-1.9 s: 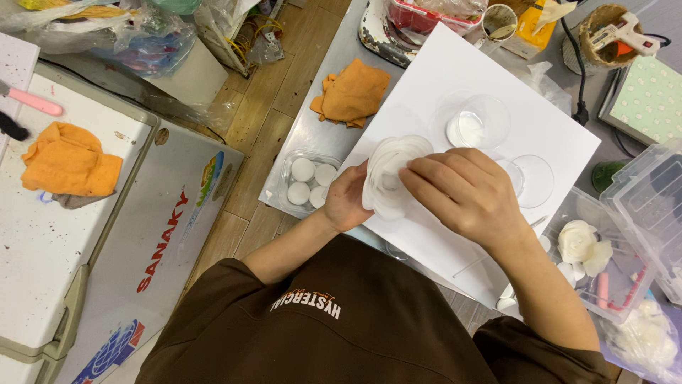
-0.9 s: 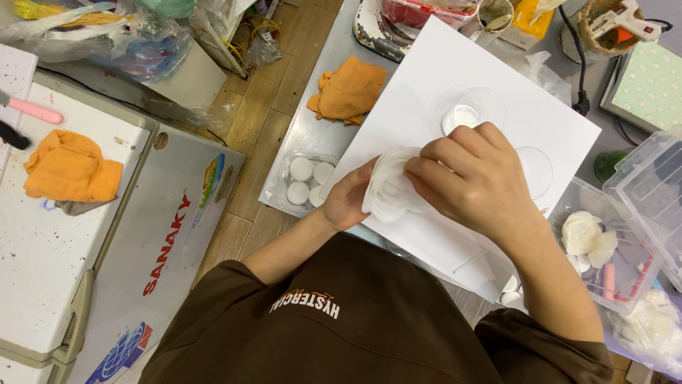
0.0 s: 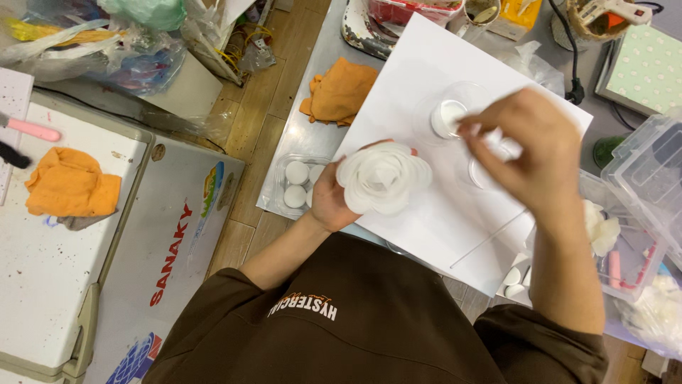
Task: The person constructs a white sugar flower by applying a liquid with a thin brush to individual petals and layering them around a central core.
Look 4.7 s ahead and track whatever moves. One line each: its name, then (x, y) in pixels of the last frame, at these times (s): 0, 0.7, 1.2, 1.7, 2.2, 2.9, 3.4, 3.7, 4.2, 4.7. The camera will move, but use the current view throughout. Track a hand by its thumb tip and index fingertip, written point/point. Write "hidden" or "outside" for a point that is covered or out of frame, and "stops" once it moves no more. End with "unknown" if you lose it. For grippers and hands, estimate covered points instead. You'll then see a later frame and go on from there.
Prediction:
thin white round petal: hidden hidden (475, 119) (444, 155) (387, 167) (386, 168) hidden hidden hidden hidden
left hand: (340, 157)/(391, 147) (328, 167)/(376, 135) (333, 164)/(380, 137) (340, 167)/(383, 140) (349, 172)/(385, 143) (350, 173)/(384, 144) (346, 169)/(382, 142) (353, 171)/(386, 147) (335, 172)/(364, 124) (363, 148)/(399, 147)
right hand: (468, 134)/(466, 124) (451, 124)/(460, 118) (477, 127)/(472, 106) (457, 152)/(449, 141) (409, 179)/(394, 155) (402, 177)/(402, 168) (406, 175)/(402, 164) (403, 178)/(394, 165) (417, 181)/(433, 149) (423, 160)/(415, 141)

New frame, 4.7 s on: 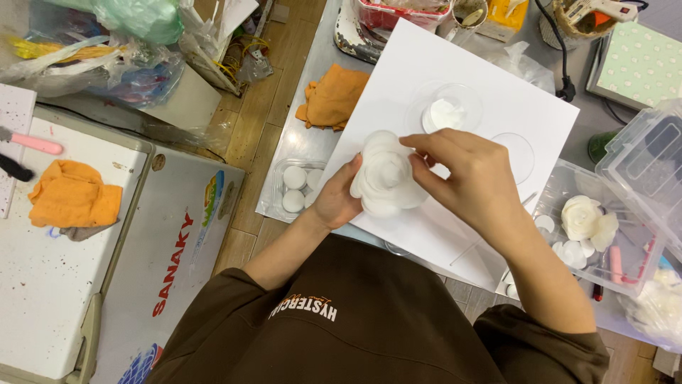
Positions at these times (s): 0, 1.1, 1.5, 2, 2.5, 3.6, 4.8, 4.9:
thin white round petal: hidden (462, 119) (440, 132) (391, 165) hidden hidden hidden hidden
left hand: (358, 150)/(393, 149) (337, 160)/(386, 147) (339, 163)/(387, 148) (343, 174)/(386, 145) (347, 182)/(387, 146) (342, 159)/(388, 151) (350, 168)/(375, 162) (351, 168)/(377, 163)
right hand: (415, 159)/(405, 141) (463, 129)/(482, 123) (453, 141)/(453, 125) (407, 166)/(406, 156) (411, 162)/(404, 158) (426, 170)/(432, 140) (443, 123)/(443, 105) (447, 124)/(444, 109)

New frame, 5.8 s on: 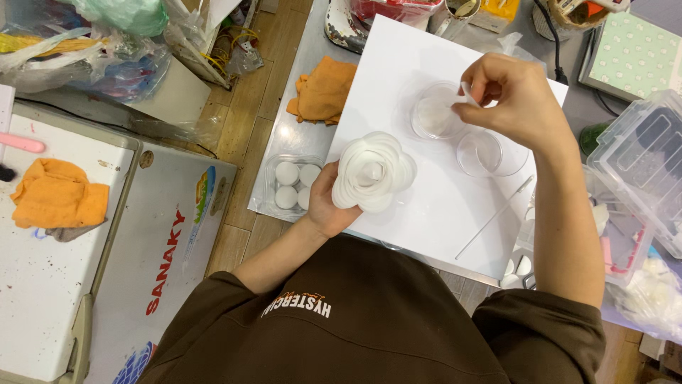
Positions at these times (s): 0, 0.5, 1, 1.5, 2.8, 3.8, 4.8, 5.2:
white sugar flower: (373, 172) (372, 174) (375, 180) (377, 180) (377, 187) (379, 190) (375, 191) (379, 197)
thin white round petal: (469, 96) (436, 119) (382, 168) hidden hidden hidden hidden hidden
left hand: (340, 162)/(368, 156) (338, 162)/(369, 156) (345, 165)/(378, 152) (345, 167)/(376, 149) (356, 174)/(388, 157) (349, 166)/(391, 156) (340, 173)/(372, 157) (347, 174)/(379, 164)
right hand: (457, 108)/(483, 101) (452, 111)/(445, 107) (400, 168)/(396, 158) (398, 178)/(384, 170) (391, 186)/(377, 179) (394, 180)/(396, 168) (410, 182)/(412, 168) (409, 174)/(408, 162)

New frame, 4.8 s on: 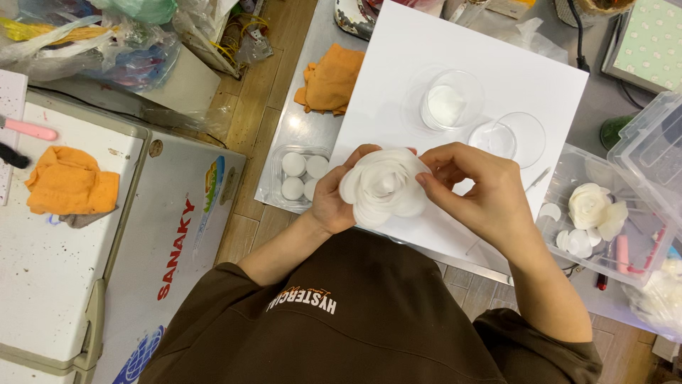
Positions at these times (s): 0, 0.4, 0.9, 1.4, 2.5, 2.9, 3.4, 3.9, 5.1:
thin white round petal: hidden hidden hidden hidden (453, 104) (473, 116) (444, 135) (409, 165) (393, 163)
left hand: (349, 167)/(382, 151) (355, 168)/(388, 158) (357, 174)/(390, 171) (345, 169)/(374, 165) (348, 167)/(378, 166) (347, 166)/(376, 164) (347, 166)/(373, 145) stops
right hand: (420, 178)/(423, 163) (420, 170)/(419, 157) (473, 89)/(479, 83) (442, 113)/(456, 102) (463, 106)/(462, 98) (476, 128)/(466, 88) (467, 131)/(461, 118) (424, 164)/(425, 157) (412, 168)/(409, 159)

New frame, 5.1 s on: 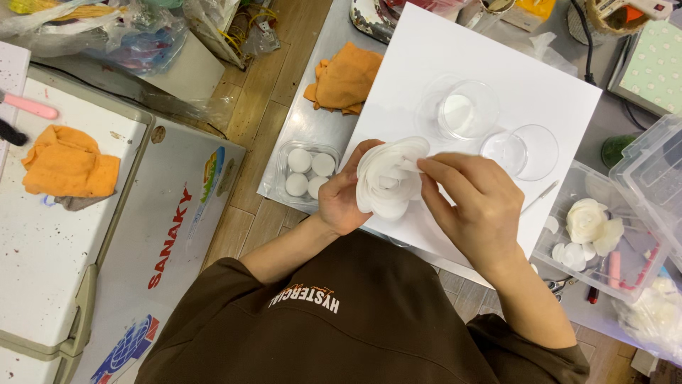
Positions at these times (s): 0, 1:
right hand: (426, 173)/(426, 163) (413, 182)/(405, 166)

